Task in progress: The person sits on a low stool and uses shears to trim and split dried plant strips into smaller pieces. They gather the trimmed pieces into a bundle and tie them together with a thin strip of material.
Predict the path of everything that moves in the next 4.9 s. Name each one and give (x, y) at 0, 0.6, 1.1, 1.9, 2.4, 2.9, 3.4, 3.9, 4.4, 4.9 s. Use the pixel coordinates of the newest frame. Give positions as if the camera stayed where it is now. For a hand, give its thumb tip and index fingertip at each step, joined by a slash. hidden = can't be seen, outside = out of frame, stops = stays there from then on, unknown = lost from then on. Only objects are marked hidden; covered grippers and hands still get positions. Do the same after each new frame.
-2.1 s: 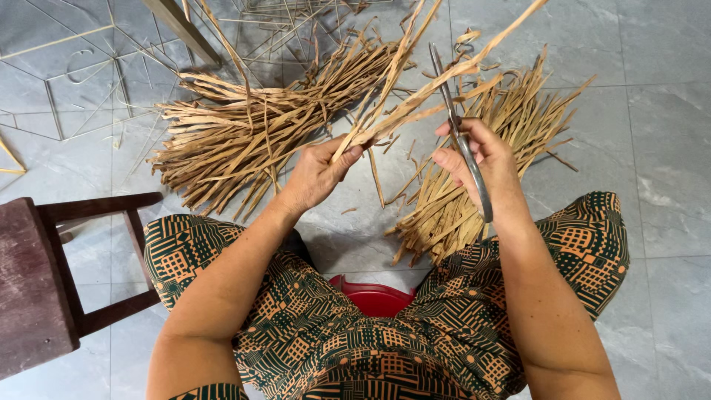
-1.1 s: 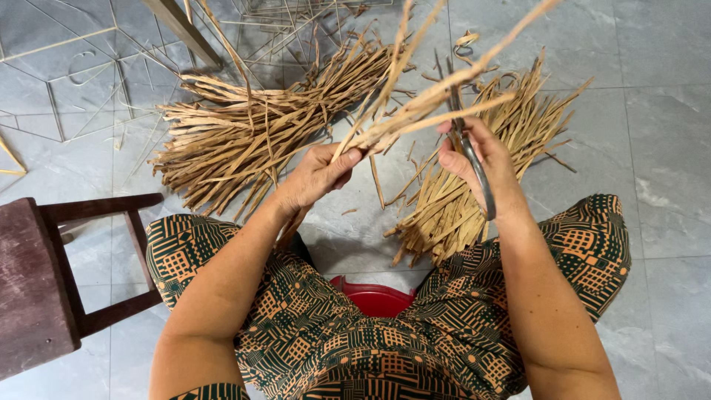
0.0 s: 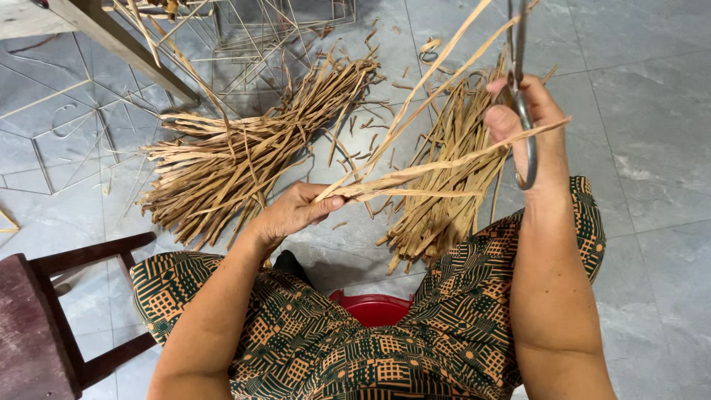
metal shears: (515, 89) (513, 87) (494, 107) (514, 90) (587, 135) (589, 148) (578, 157) (558, 147) (560, 145) (554, 124)
small bunch of dried plant strips: (353, 189) (340, 163) (340, 167) (356, 195) (286, 141) (384, 154) hidden hidden hidden hidden
thick handful of dried plant strips: hidden hidden hidden hidden hidden hidden hidden hidden (278, 134) (252, 120)
left hand: (341, 202)/(350, 201) (329, 180)/(333, 188) (332, 184)/(338, 186) (350, 209)/(356, 202) (309, 145)/(307, 148) (396, 165)/(386, 172) (417, 178)/(400, 160) (281, 137)/(273, 113) (279, 148)/(279, 138) (264, 128)/(250, 121)
right hand: (488, 110)/(492, 89) (489, 105)/(492, 95) (466, 134)/(472, 106) (475, 98)/(491, 82) (563, 89)/(564, 96) (611, 129)/(593, 141) (593, 147)/(580, 158) (583, 141)/(577, 152) (585, 134)/(572, 145) (575, 113)/(559, 121)

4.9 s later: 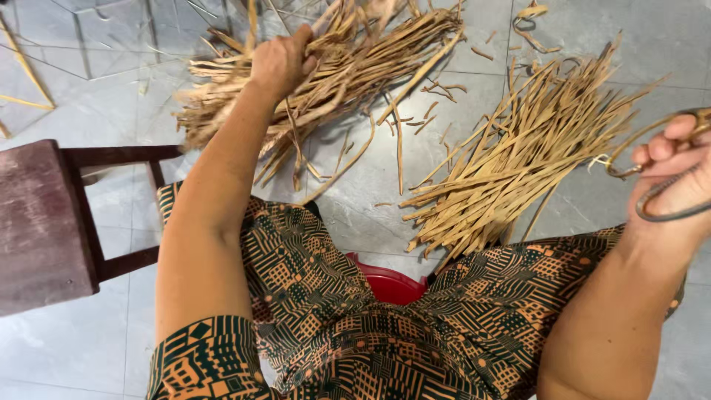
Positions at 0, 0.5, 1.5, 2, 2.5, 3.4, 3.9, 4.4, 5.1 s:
metal shears: (678, 150) (650, 118) (460, 108) (433, 133) (485, 99) (480, 120) (427, 130) (470, 129) (619, 119)
thick handful of dried plant strips: (306, 44) (306, 36) (412, 97) (415, 87) (366, 71) (321, 57) (294, 49) (257, 36) (279, 73)
left hand: (317, 58)/(302, 45) (321, 20)/(320, 17) (441, 110)/(431, 72) (435, 93)/(413, 71) (373, 47)/(368, 30) unknown
right hand: outside/(686, 148) (622, 116)/(617, 109) (413, 138)/(434, 88) (418, 133)/(442, 85) (453, 128)/(467, 82) (442, 138)/(473, 109) (408, 156)/(430, 130) (455, 152)/(474, 117) (569, 117)/(616, 94)

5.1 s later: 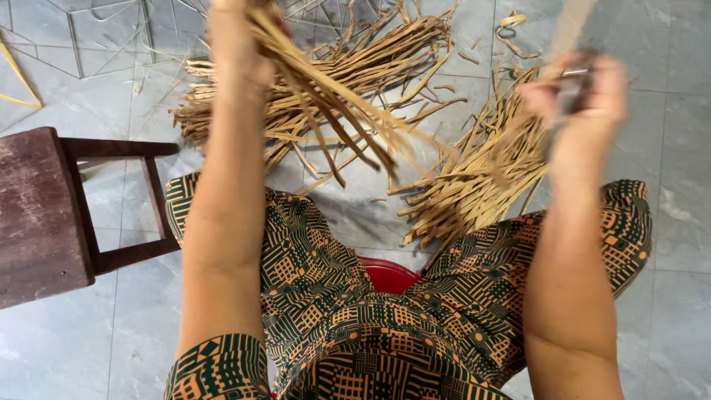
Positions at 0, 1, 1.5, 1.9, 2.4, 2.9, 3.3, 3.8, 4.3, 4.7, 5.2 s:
metal shears: (572, 87) (411, 144) (412, 142) (389, 162) (375, 180) (473, 123) (474, 115) (509, 108) (515, 107) (447, 129) (446, 134)
thick handful of dried plant strips: (289, 61) (381, 86) (385, 89) (365, 97) (342, 97) (340, 65) (356, 82) (364, 93) (356, 86) (376, 96) (370, 89)
left hand: outside (384, 37)/(388, 54) (394, 49)/(397, 59) (369, 20)/(372, 31) (353, 15)/(377, 17) (369, 66)/(375, 75) (380, 94)/(388, 103) (379, 115)/(387, 121) (367, 96)/(367, 92) (366, 111)/(378, 91) (359, 104)/(365, 88)
right hand: (533, 89)/(568, 67) (385, 157)/(397, 131) (384, 161)/(392, 139) (367, 178)/(376, 162) (356, 200)/(366, 180) (441, 137)/(453, 111) (442, 140)/(459, 121) (484, 117)/(486, 104) (471, 122)/(488, 107) (421, 155)/(444, 124) (422, 156)/(438, 134)

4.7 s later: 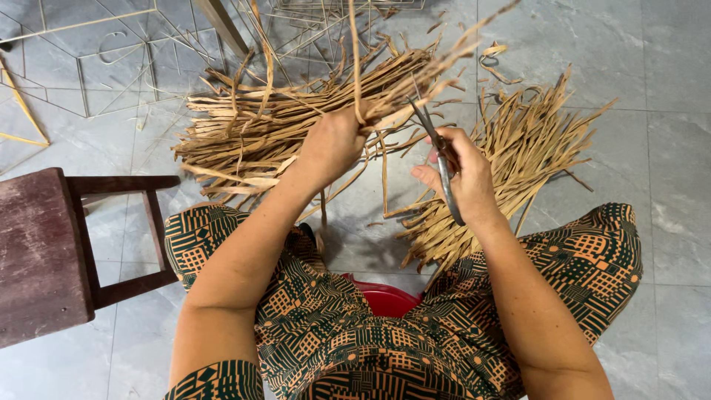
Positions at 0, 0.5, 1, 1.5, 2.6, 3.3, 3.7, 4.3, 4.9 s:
metal shears: (435, 144) (435, 150) (461, 134) (528, 116) (472, 128) (484, 120) (434, 135) (413, 169) (537, 122)
thick handful of dried plant strips: (367, 117) (361, 110) (373, 129) (354, 120) (380, 190) (354, 122) (356, 107) (396, 129) (467, 149)
left hand: (358, 131)/(368, 112) (351, 124)/(356, 109) (361, 142)/(378, 119) (361, 137)/(368, 125) (383, 211)/(398, 205) (375, 142)/(385, 136) (378, 80)/(388, 90) (399, 73)/(399, 63) (470, 185)/(472, 177)
right hand: (412, 171)/(432, 140) (413, 172)/(428, 150) (428, 157)/(447, 134) (486, 127)/(497, 117) (455, 147)/(447, 129) (464, 128)/(459, 128) (402, 157)/(413, 134) (378, 178)/(389, 159) (504, 114)/(519, 100)

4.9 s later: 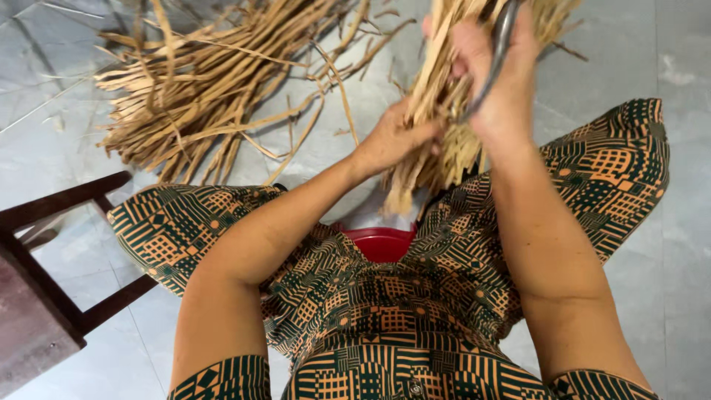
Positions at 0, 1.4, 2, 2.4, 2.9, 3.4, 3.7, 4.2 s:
metal shears: (500, 44) hidden hidden (476, 152) stops
large bundle of pale trimmed strips: (472, 111) (455, 72) (460, 53) (473, 18) (448, 13) (453, 13) (440, 45) (435, 68)
left hand: (443, 124)/(445, 113) (417, 119)/(393, 98) (454, 117)/(450, 91) (450, 104)/(438, 25) (417, 113)/(426, 72) (420, 103)/(424, 55) (418, 101)/(412, 66) (411, 116)/(382, 68)
right hand: (465, 32)/(483, 7) (463, 120)/(460, 116) (461, 114)/(458, 103) (462, 106)/(460, 97) (431, 93)/(424, 86) (413, 114)/(417, 101) (427, 97)/(419, 99) (428, 124)/(427, 124)

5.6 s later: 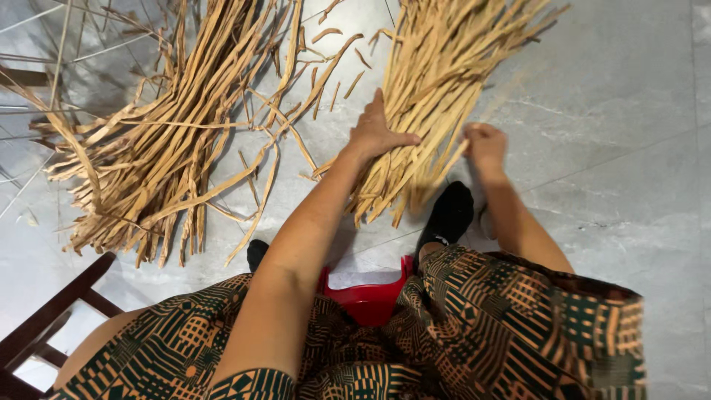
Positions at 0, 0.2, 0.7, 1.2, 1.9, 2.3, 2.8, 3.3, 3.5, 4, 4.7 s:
large bundle of pale trimmed strips: (428, 100) (428, 102) (433, 96) (432, 99) (448, 107) (450, 100) (455, 104) (449, 106) (453, 105) (453, 109) (442, 117)
single thin dried strip: hidden hidden (600, 133) (549, 145) (540, 118) (518, 120) (505, 136) (499, 136) (494, 141) (493, 118) (405, 115)
left hand: (418, 145)/(376, 90) (416, 150)/(384, 90) (418, 144)/(377, 80) (422, 125)/(391, 84) (437, 135)/(407, 94) (449, 117)/(409, 101) (459, 135)/(406, 108) (460, 140)/(404, 99) (459, 153)/(405, 101) (453, 160)/(407, 107) (391, 112)/(387, 127)
right hand: (468, 129)/(462, 131) (432, 130)/(425, 129) (640, 125)/(630, 127) (522, 132)/(518, 131) (506, 113)/(494, 111) (476, 114)/(465, 110) (466, 124)/(457, 117) (476, 126)/(463, 116) (465, 129)/(454, 124) (494, 121)/(490, 117) (418, 121)/(419, 113)

